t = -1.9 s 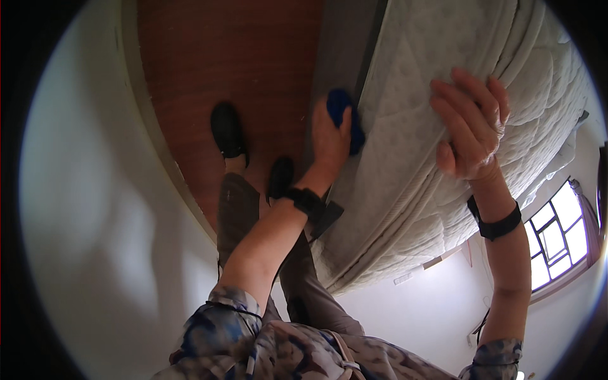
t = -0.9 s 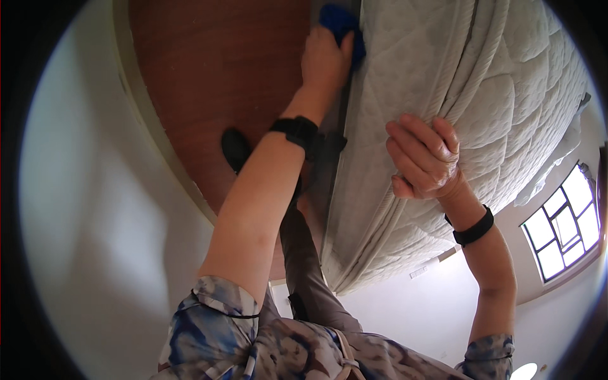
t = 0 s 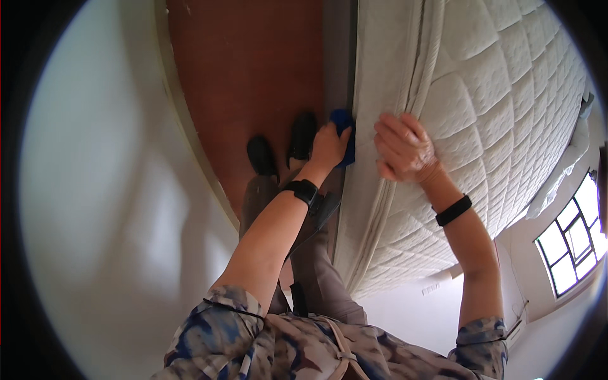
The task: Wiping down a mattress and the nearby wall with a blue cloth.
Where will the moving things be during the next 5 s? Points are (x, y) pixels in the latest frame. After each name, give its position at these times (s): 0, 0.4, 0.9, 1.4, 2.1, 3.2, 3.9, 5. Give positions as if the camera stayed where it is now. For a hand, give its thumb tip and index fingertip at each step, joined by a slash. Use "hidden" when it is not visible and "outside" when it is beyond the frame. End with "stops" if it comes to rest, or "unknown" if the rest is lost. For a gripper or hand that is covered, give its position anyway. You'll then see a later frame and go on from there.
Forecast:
blue cloth: (344, 131) (345, 116) (334, 122) (314, 118) (324, 140) (337, 77) (333, 59) (342, 89)
left hand: (348, 128)/(334, 128) (345, 111)/(334, 106) (329, 115)/(313, 112) (304, 103)/(298, 107) (316, 130)/(316, 134) (348, 87)/(325, 73) (341, 64)/(318, 57) (340, 73)/(323, 73)
right hand: (378, 156)/(379, 140) (375, 131)/(375, 118) outside outside (423, 11)/outside (430, 33)/(418, 22) (410, 34)/(402, 20) (403, 82)/(398, 64)

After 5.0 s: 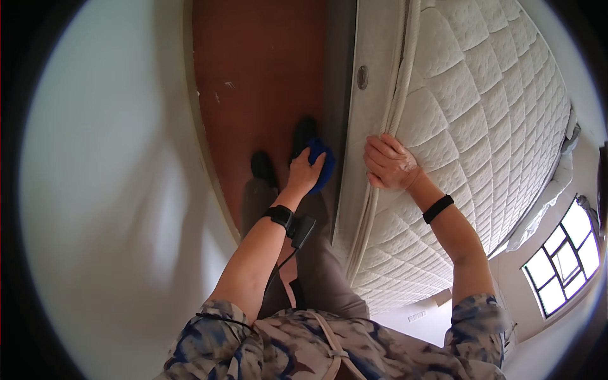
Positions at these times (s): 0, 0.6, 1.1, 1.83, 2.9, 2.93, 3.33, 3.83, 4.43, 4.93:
blue cloth: (323, 163) (327, 128) (322, 89) (312, 126) (300, 69) (316, 54) outside outside outside outside
left hand: (322, 151)/(308, 146) (323, 126)/(308, 115) (323, 97)/(306, 76) (308, 123)/(303, 122) (309, 67)/(303, 66) (314, 51)/(307, 53) outside outside outside outside
right hand: (370, 169)/(368, 154) (381, 0)/outside outside outside outside stops

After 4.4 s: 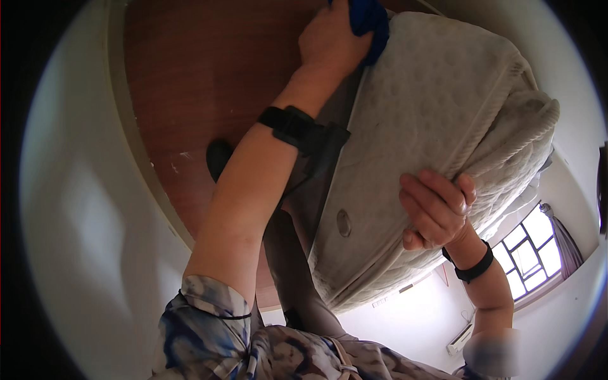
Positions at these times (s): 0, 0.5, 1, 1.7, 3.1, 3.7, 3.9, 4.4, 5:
blue cloth: (371, 25) (342, 15) (295, 146) (246, 213) outside outside outside outside hidden
left hand: (363, 32)/outside outside (294, 143)/(291, 141) (255, 218)/(276, 203) outside outside outside unknown

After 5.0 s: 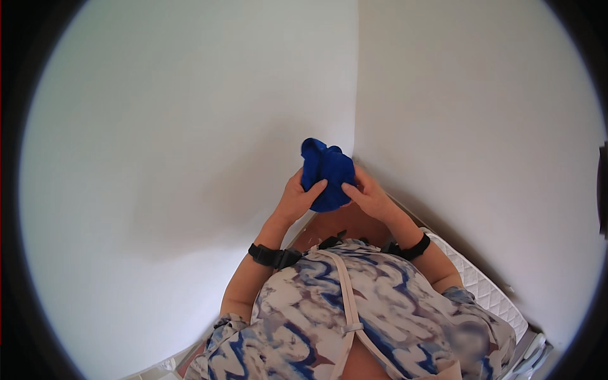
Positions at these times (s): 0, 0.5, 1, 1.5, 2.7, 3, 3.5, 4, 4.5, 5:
blue cloth: (328, 175) (326, 170) (337, 154) (336, 168) (338, 102) (325, 130) (338, 120) (372, 143) (359, 180) (363, 200)
left hand: (323, 179)/(322, 167) (303, 167)/(310, 158) (306, 167)/(311, 160) (329, 182)/(319, 161) (304, 142)/(307, 126) (311, 155)/(312, 136) (299, 176)/(296, 155) (283, 173)/(280, 154) (262, 168)/(259, 151) (259, 167)/(255, 148)
right hand: (344, 185)/(338, 165) (359, 169)/(349, 168) (383, 152)/(375, 148) (363, 150)/(353, 146) (343, 132)/(345, 105) (339, 144)/(336, 127) (352, 137)/(350, 117) (368, 153)/(381, 140) (371, 170)/(362, 169) (365, 200)/(362, 192)

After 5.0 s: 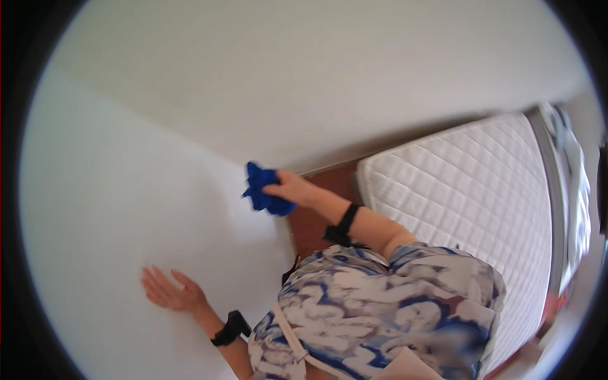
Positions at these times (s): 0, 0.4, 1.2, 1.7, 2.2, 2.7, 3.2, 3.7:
blue cloth: (264, 190) (281, 200) (312, 96) (237, 110) (250, 176) (224, 230) (213, 268) (229, 317)
left hand: (167, 269)/(151, 264) (165, 244)/(156, 234) (161, 240)/(145, 230) (171, 234)/(155, 230) (165, 213)/(150, 207) (234, 246)/(196, 224) (219, 277)/(210, 268) (230, 329)/(224, 321)
right hand: (265, 190)/(258, 183) (276, 200)/(273, 189) (304, 103)/(316, 89) (250, 117)/(242, 103) (238, 156)/(237, 148) (229, 222)/(220, 217) (207, 258)/(205, 262) (208, 295)/(215, 306)

